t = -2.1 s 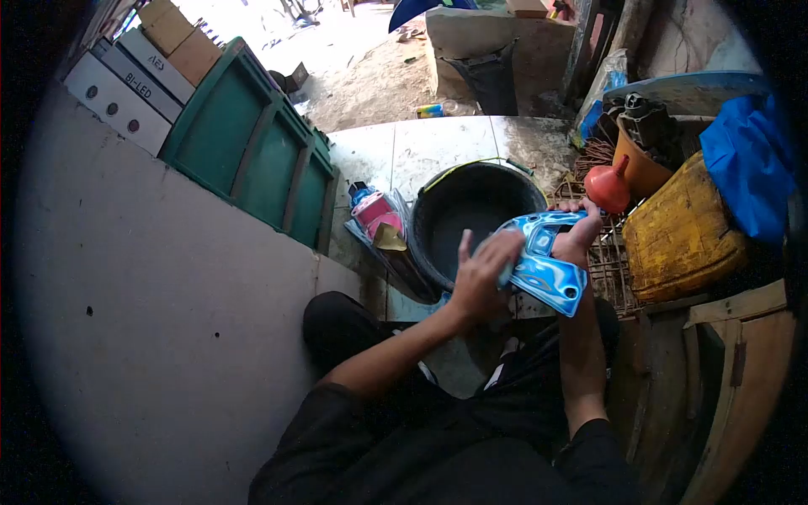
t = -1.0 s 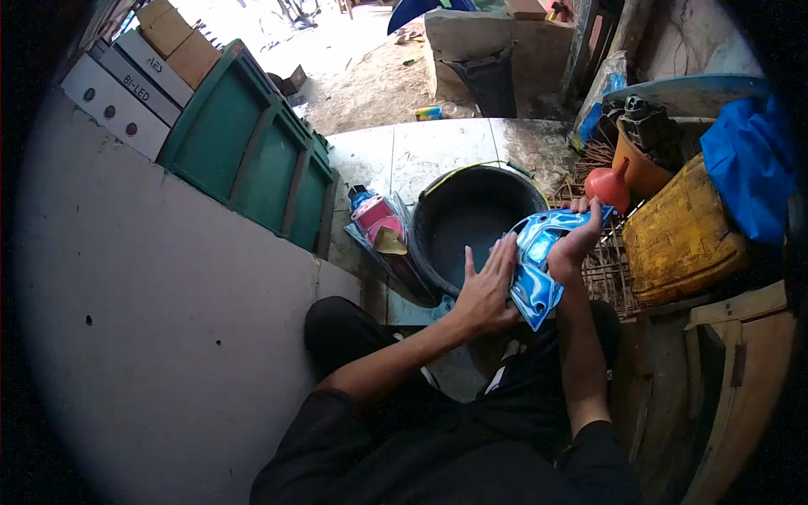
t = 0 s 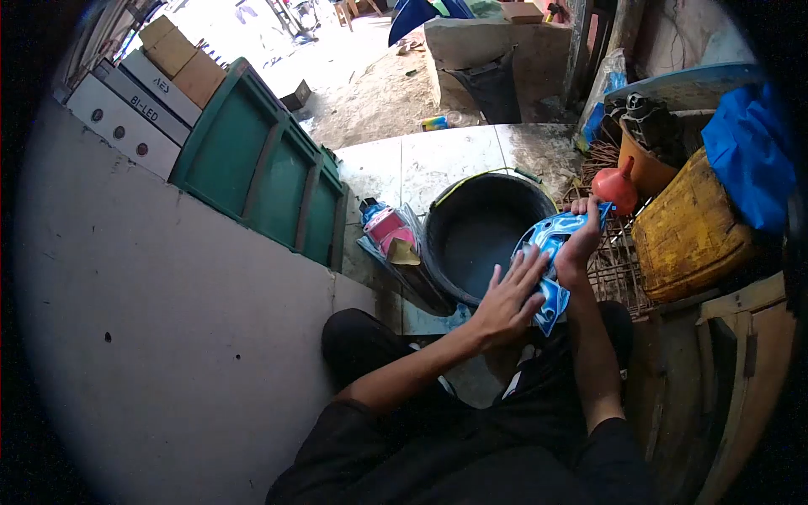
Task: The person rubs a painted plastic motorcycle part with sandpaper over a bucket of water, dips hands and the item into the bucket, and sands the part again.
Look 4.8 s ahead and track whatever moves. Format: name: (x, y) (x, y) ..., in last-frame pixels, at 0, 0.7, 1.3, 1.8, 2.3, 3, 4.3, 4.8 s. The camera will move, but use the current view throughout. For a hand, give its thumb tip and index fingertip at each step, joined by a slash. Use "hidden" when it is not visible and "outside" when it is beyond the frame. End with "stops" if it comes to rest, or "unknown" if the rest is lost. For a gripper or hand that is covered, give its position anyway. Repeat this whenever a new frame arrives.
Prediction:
small piece of sandpaper: (529, 254) (536, 261) (515, 239) (550, 275) (523, 247) (521, 245) (545, 270) (497, 239)
left hand: (549, 302)/(540, 253) (551, 313)/(553, 267) (526, 267)/(532, 242) (554, 319)/(572, 291) (535, 281)/(542, 252) (531, 281)/(542, 251) (547, 326)/(563, 286) (530, 273)/(530, 241)
right hand: (592, 195)/(589, 200) (619, 201)/(608, 214) (612, 205)/(603, 213) (604, 203)/(598, 210) (610, 202)/(603, 215) (611, 204)/(604, 216) (598, 204)/(593, 214) (602, 202)/(595, 212)

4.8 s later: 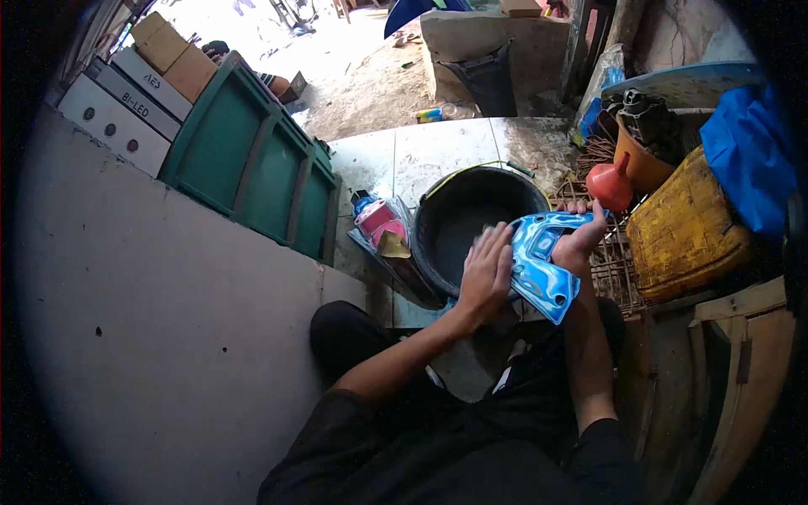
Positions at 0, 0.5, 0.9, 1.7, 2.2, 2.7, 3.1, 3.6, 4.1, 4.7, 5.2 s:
small piece of sandpaper: (487, 234) (506, 248) (517, 258) (514, 256) (499, 241) (520, 262) (515, 255) (493, 244) (499, 251) (490, 241) (519, 264)
left hand: (520, 269)/(521, 236) (530, 290)/(529, 247) (536, 309)/(542, 262) (532, 294)/(531, 248) (523, 270)/(515, 235) (543, 313)/(547, 263) (536, 302)/(537, 256) (521, 268)/(511, 235) (527, 282)/(521, 244) (523, 273)/(517, 236) (544, 316)/(547, 268)

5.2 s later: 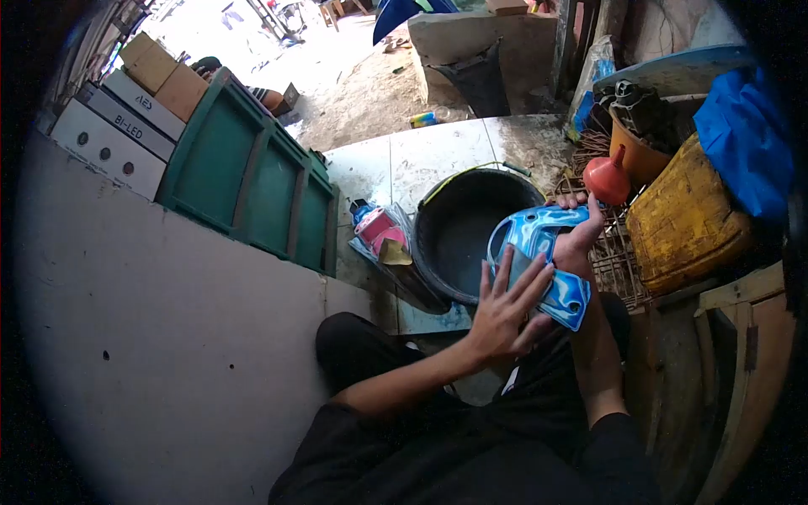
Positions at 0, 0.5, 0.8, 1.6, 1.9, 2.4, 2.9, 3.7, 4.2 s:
small piece of sandpaper: (519, 265) (482, 241) (509, 252) (480, 242) (504, 259) (481, 236) (510, 257) (512, 239) (524, 255)
left hand: (547, 315)/(548, 267) (512, 264)/(504, 231) (531, 297)/(538, 259) (532, 297)/(527, 249) (541, 319)/(542, 269) (512, 266)/(505, 225) (538, 309)/(545, 262) (525, 276)/(525, 237) (533, 298)/(540, 257)
right hand: (591, 190)/(581, 201) (592, 191)/(582, 201) (595, 195)/(586, 205) (595, 204)/(585, 212) (592, 203)/(581, 212) (588, 202)/(579, 212) (587, 197)/(577, 206) (576, 192)/(567, 202) (572, 188)/(563, 200)

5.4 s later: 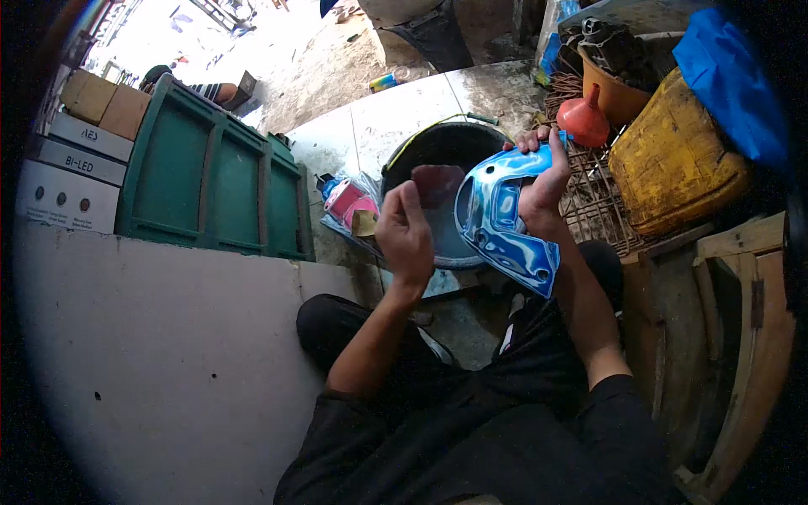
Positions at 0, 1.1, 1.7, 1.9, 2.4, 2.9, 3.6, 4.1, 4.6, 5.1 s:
blue painted plastic motorcycle part: (500, 217) (500, 222) (497, 210) (500, 218) (501, 210) (491, 220) (490, 217) (494, 217) (486, 233) (502, 224)
small piece of sandpaper: (437, 184) (476, 204) (494, 209) (445, 182) (478, 207) (457, 208) (456, 208) (458, 185) (429, 186) (445, 196)
left hand: (410, 185)/(425, 186) (489, 228)/(493, 195) (506, 257)/(520, 224) (457, 209)/(458, 180) (494, 243)/(494, 211) (472, 224)/(458, 193) (462, 216)/(458, 198) (486, 228)/(473, 185) (461, 228)/(453, 188) (453, 221)/(459, 188)
right hand: (554, 128)/(543, 138) (531, 133)/(520, 145) (536, 127)/(521, 141) (538, 129)/(523, 142) (552, 131)/(537, 142) (542, 138)/(528, 150) (542, 141)/(527, 151) (546, 139)/(514, 130) (498, 166)/(459, 151) (460, 243)/(455, 210)

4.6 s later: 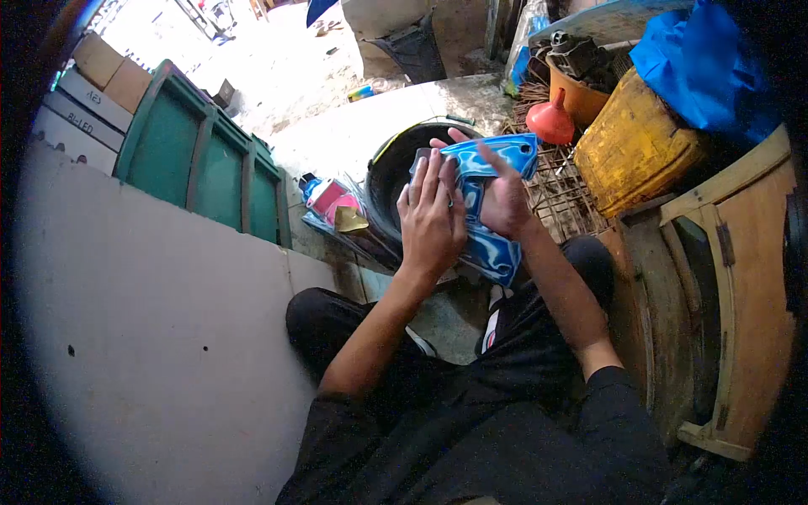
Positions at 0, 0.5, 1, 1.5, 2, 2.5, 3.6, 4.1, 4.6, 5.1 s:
blue painted plastic motorcycle part: (477, 199) (486, 201) (481, 186) (476, 195) (480, 195) (474, 176) (474, 192) (464, 179) (419, 164) (435, 177)
small piece of sandpaper: (427, 159) (442, 166) (462, 187) (432, 168) (445, 179) (471, 189) (446, 175) (477, 185) (377, 153) (351, 144)
left hand: (456, 196)/(448, 160) (450, 187)/(454, 160) (476, 211)/(477, 186) (436, 181)/(436, 163) (456, 197)/(458, 174) (478, 214)/(484, 195) (452, 188)/(456, 172) (480, 219)/(490, 200) (377, 155)/(381, 144) (351, 143)/(358, 136)
right hand: (487, 140)/(452, 131) (449, 218)/(443, 191) (442, 181)/(452, 141) (440, 187)/(447, 143) (438, 184)/(442, 144) (445, 179)/(447, 143) (441, 193)/(443, 152) (440, 177)/(437, 147) (414, 178)/(406, 141) (426, 208)/(424, 203)

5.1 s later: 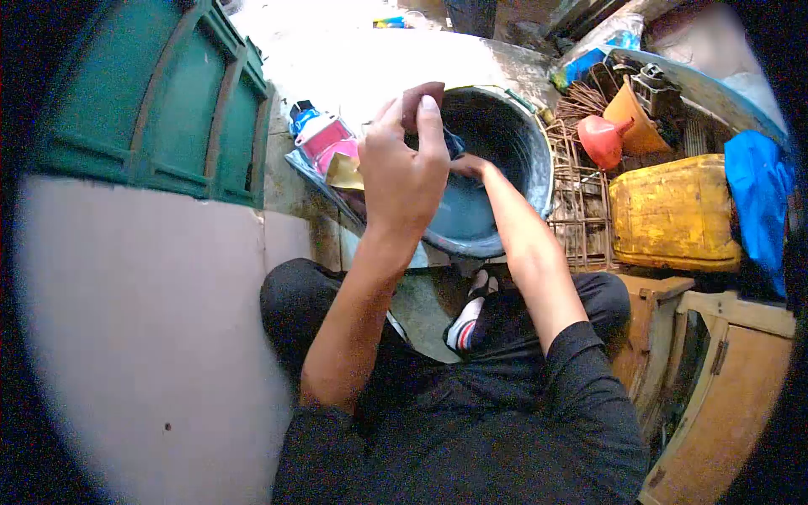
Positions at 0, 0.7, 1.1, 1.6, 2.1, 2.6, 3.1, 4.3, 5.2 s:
blue painted plastic motorcycle part: (453, 144) (455, 176) (456, 195) (459, 178) (460, 200) (449, 167) (439, 181) (430, 172) (442, 174)
small piece of sandpaper: (423, 101) (435, 100) (428, 157) (432, 147) (437, 136) (442, 125) hidden hidden hidden
left hand: (427, 103)/(434, 92) (441, 103)/(444, 96) (439, 158)/(431, 159) (429, 151)/(416, 159) (435, 174)/(420, 176) (462, 125)/(439, 123) (433, 178)/(424, 184) (435, 168)/(432, 171) (424, 160)/(424, 165)
right hand: (434, 175)/(432, 168) (434, 196)/(438, 192) (437, 181)/(442, 185) (449, 144)/(436, 157) (435, 177)/(443, 181) (465, 139)/(440, 151) (453, 148)/(461, 158) (420, 159)/(421, 154) (460, 161)/(463, 167)

